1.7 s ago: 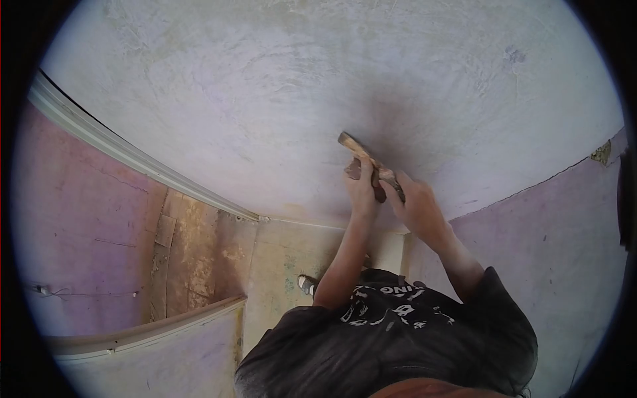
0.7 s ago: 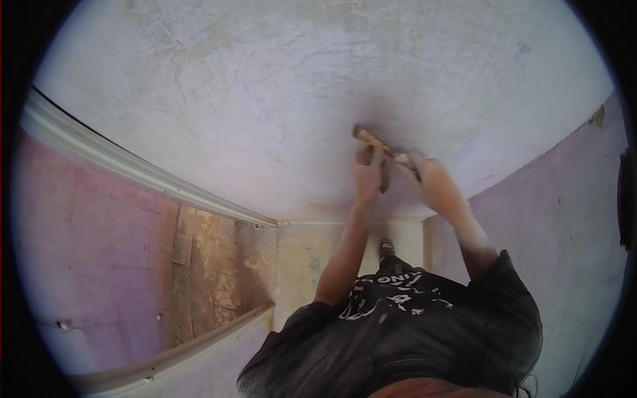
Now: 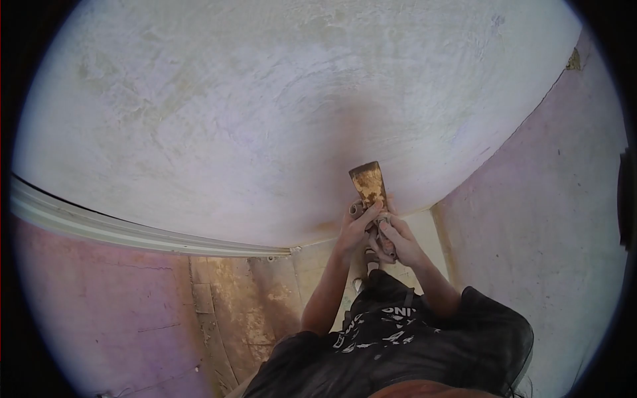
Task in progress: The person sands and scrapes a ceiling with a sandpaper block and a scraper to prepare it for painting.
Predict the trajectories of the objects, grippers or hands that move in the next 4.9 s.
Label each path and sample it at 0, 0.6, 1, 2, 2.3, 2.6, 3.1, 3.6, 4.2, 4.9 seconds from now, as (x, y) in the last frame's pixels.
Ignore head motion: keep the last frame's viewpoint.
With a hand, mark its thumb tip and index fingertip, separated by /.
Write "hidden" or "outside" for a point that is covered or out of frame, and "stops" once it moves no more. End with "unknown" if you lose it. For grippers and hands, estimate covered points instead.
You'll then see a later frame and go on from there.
rusty metal scraper: (376, 206) (370, 163) (374, 172) (367, 175) (379, 194) (377, 173) (388, 170) (383, 164) (366, 151) (348, 299)
reddish-brown folded sandpaper: (358, 212) (355, 173) (361, 183) (352, 183) (351, 202) (361, 180) (369, 176) (366, 172) (347, 162) (350, 318)
left hand: (375, 200)/(384, 198) (367, 157)/(384, 161) (369, 165)/(385, 168) (361, 170)/(375, 174) (367, 195)/(368, 195) (385, 169)/(389, 162) (385, 157)/(400, 161) (382, 151)/(399, 158) (362, 139)/(378, 149) (344, 310)/(344, 296)
right hand: (383, 221)/(377, 233) (376, 187)/(375, 202) (379, 195)/(378, 205) (368, 191)/(365, 187) (400, 206)/(398, 205) (381, 198)/(378, 193) (398, 185)/(387, 183) (390, 186)/(380, 177) (373, 172)/(364, 180) (359, 314)/(349, 304)

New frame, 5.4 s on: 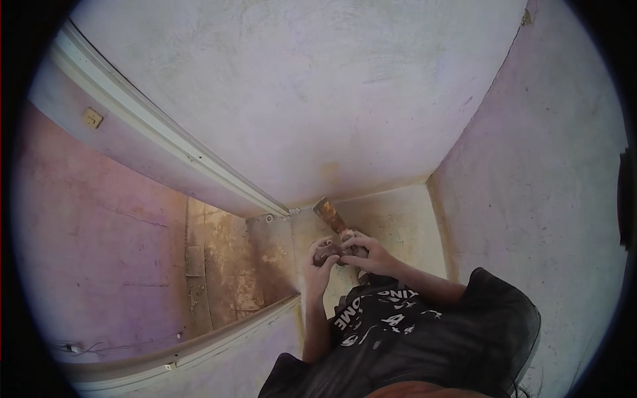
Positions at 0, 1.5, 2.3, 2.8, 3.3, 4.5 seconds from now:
rusty metal scraper: (338, 226) (318, 111) (321, 117) (318, 113) (315, 107) (313, 106)
reddish-brown folded sandpaper: (336, 253) (314, 137) (305, 139) (316, 133) (327, 127) (398, 71)
left hand: (335, 254)/(329, 239) (305, 138)/(302, 130) (311, 126)/(325, 133) (317, 115)/(323, 126) (324, 115)/(326, 117) (314, 115)/(323, 110)
right hand: (344, 261)/(341, 250) (319, 132)/(315, 131) (311, 137)/(307, 138) (313, 134)/(316, 132) (332, 125)/(333, 118) (381, 75)/(393, 67)

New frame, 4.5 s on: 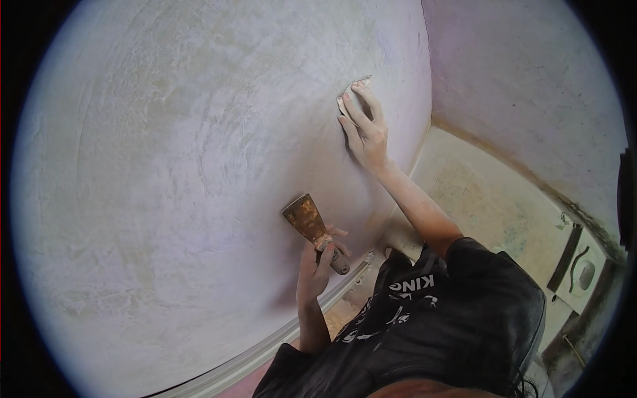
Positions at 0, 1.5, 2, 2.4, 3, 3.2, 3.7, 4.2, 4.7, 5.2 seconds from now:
rusty metal scraper: (317, 235) (315, 237) (315, 234) (308, 235) (306, 237) (306, 237) (308, 237) (306, 241) stops
reddish-brown folded sandpaper: (350, 97) (364, 100) (367, 106) (376, 111) (384, 95) (364, 138) (379, 107) (391, 79) (385, 112) (409, 48)
left hand: (331, 244)/(331, 228) (325, 247)/(330, 236) (327, 244)/(329, 231) (322, 246)/(322, 231) (322, 246)/(322, 232) (320, 246)/(320, 232) (319, 248)/(319, 234) (323, 248)/(324, 233) stops
right hand: (337, 120)/(342, 98) (355, 107)/(360, 88) (346, 117)/(352, 95) (343, 127)/(352, 105) (359, 106)/(366, 82) (341, 155)/(343, 134) (357, 119)/(360, 100) (369, 95)/(372, 68) (367, 122)/(370, 104) (386, 67)/(380, 51)

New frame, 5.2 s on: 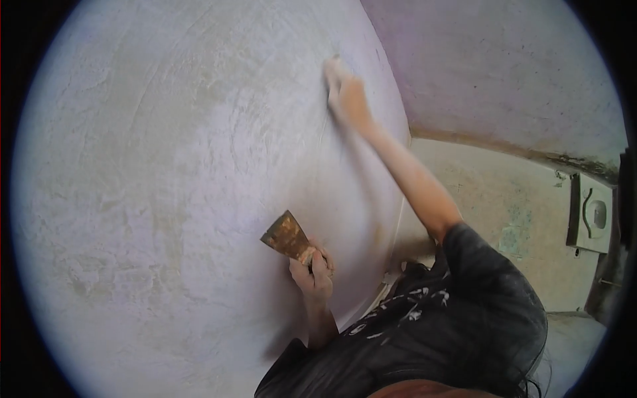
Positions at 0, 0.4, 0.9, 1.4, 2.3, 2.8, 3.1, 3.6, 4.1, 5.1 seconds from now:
rusty metal scraper: (298, 248) (296, 248) (298, 251) (308, 249) (262, 276) (281, 247) (308, 262) (347, 284) (298, 297) (256, 285)
reddish-brown folded sandpaper: (338, 70) (328, 34) (331, 53) (453, 173) (271, 284) (305, 245) (329, 250) (357, 263) (313, 288) (279, 305)
left hand: (315, 253)/(311, 239) (310, 251)/(305, 238) (312, 249)/(310, 239) (315, 252)/(311, 238) (283, 301)/(269, 276) (314, 260)/(300, 241) (329, 264)/(326, 250) (361, 276)/(350, 289) (320, 281)/(298, 289) (264, 307)/(262, 298)
right hand: (326, 90)/(319, 80) (315, 53)/(313, 37) (323, 66)/(321, 63) (458, 162)/(451, 166) (261, 287)/(266, 280) (312, 245)/(310, 239) (332, 245)/(321, 241) (361, 264)/(377, 269) (327, 290)/(318, 279) (268, 289)/(274, 285)

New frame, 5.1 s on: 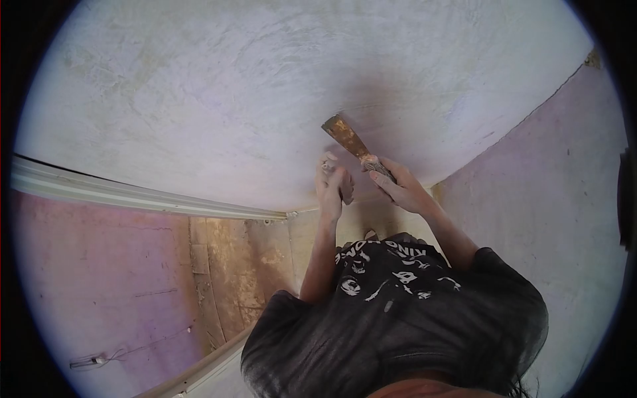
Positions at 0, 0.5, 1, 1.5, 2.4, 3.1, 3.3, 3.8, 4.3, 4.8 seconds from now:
rusty metal scraper: (360, 151) (352, 145) (350, 145) (328, 139) (362, 183) (426, 139) (439, 124) (435, 122) (429, 130) (427, 130)
reddish-brown folded sandpaper: (341, 180) (324, 157) (332, 154) (330, 160) (362, 201) (405, 149) (433, 146) (432, 143) (410, 138) (408, 138)
left hand: (329, 167)/(334, 156) (331, 146)/(337, 147) (335, 134)/(345, 140) (309, 131)/(320, 137) (352, 176)/(362, 184) (417, 132)/(422, 141) (426, 118)/(431, 129) (420, 115)/(428, 125) (416, 118)/(424, 128) (416, 120)/(424, 133)
right hand: (372, 172)/(369, 171) (364, 164)/(357, 164) (360, 165)/(360, 162) (345, 157)/(346, 155) (373, 191)/(370, 193) (446, 167)/(443, 137) (463, 149)/(455, 121) (456, 144)/(448, 118) (441, 153)/(438, 128) (439, 153)/(437, 129)

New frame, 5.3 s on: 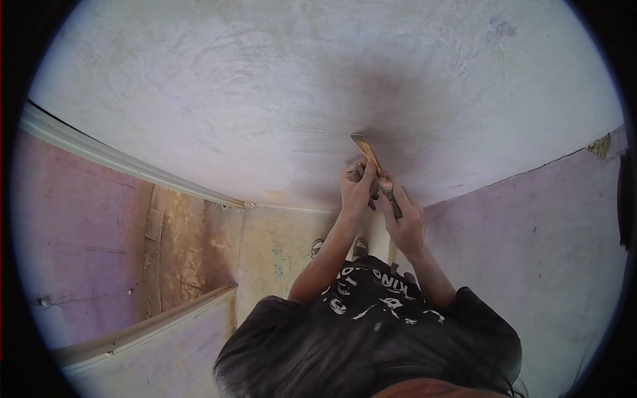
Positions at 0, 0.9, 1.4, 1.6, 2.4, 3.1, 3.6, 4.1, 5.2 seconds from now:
rusty metal scraper: (378, 171) (371, 166) (374, 164) (376, 165) (374, 163) (361, 157) (367, 156) (371, 160) (337, 173)
reddish-brown folded sandpaper: (356, 174) (351, 171) (352, 170) (354, 171) (353, 169) (334, 161) (343, 160) (346, 166) (310, 172)
left hand: (371, 159)/(377, 174) (364, 155)/(374, 170) (365, 154)/(371, 169) (366, 155)/(372, 170) (363, 154)/(370, 167) (353, 148)/(360, 161) (359, 150)/(364, 161) (359, 151)/(363, 164) (329, 165)/(327, 175)
right hand: (384, 197)/(391, 172) (384, 191)/(388, 166) (383, 189)/(386, 166) (383, 187)/(386, 166) (382, 183)/(385, 161) (378, 180)/(375, 156) (385, 180)/(384, 154) (381, 184)/(378, 159) (337, 198)/(341, 182)

